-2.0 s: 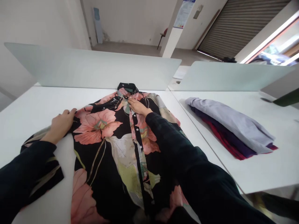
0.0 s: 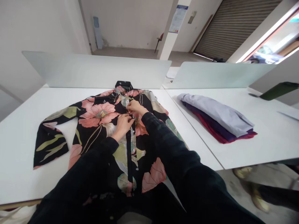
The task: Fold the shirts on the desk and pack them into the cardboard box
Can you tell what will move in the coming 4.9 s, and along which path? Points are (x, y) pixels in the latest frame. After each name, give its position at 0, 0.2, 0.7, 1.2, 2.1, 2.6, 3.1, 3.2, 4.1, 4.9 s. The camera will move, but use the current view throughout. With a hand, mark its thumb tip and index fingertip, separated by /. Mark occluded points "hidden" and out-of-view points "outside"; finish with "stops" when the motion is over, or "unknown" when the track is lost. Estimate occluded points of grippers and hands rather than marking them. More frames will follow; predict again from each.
left hand: (133, 119)/(133, 120) (132, 121)/(133, 118) (141, 163)/(143, 161) (134, 179)/(136, 173) (136, 186)/(142, 174) (136, 187)/(142, 189) (132, 186)/(138, 190) (133, 186)/(138, 189) (139, 195)/(144, 191) (140, 202)/(145, 194)

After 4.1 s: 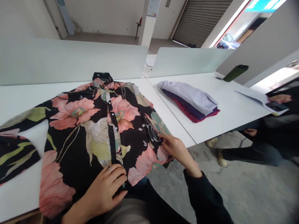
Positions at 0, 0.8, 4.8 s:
black floral shirt: (107, 124) (107, 124) (114, 127)
left hand: (124, 186)/(128, 181) (126, 192)/(129, 184) (50, 103)/(49, 101)
right hand: (165, 142)/(158, 137) (170, 126)/(168, 122) (130, 101)/(128, 101)

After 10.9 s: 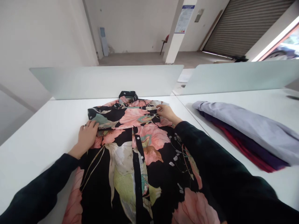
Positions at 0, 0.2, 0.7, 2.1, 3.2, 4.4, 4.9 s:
black floral shirt: (135, 148) (134, 148) (134, 147) (136, 148) (139, 157) (138, 155) (139, 158)
left hand: (95, 128)/(98, 124) (94, 128)/(97, 123) (100, 112)/(101, 111) (94, 123)/(93, 117) (138, 143)/(136, 145) (137, 146)/(138, 145) (137, 142)/(137, 145)
right hand: (158, 112)/(155, 108) (158, 111)/(155, 108) (151, 111)/(150, 111) (159, 125)/(155, 122) (145, 212)/(146, 206) (157, 215)/(151, 216) outside

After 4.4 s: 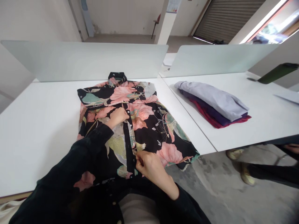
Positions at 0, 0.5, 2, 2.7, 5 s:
left hand: (126, 119)/(127, 119) (126, 116)/(126, 118) (125, 123)/(127, 122) (113, 191)/(114, 186) (108, 189)/(109, 188)
right hand: (141, 160)/(137, 162) (145, 162)/(144, 165) (137, 166)/(132, 164) (169, 166)/(165, 163) (178, 171)/(178, 169)

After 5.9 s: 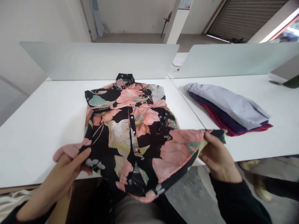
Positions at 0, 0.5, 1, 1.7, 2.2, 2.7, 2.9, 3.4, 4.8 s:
black floral shirt: (132, 129) (130, 102) (128, 101) (129, 102) (129, 102) (130, 111) stops
left hand: (92, 151)/(87, 150) (101, 73)/(101, 75) (89, 98)/(89, 98) (89, 117)/(88, 118) (79, 113)/(81, 115) (77, 121)/(79, 129) (85, 111)/(83, 116) (78, 110)/(77, 114) (98, 105)/(97, 101)
right hand: (198, 132)/(200, 135) (158, 71)/(156, 73) (173, 96)/(173, 99) (168, 102)/(171, 103) (170, 100)/(173, 102) (177, 104)/(177, 109) (172, 101)/(173, 103) (170, 104)/(172, 105) (165, 99)/(168, 100)

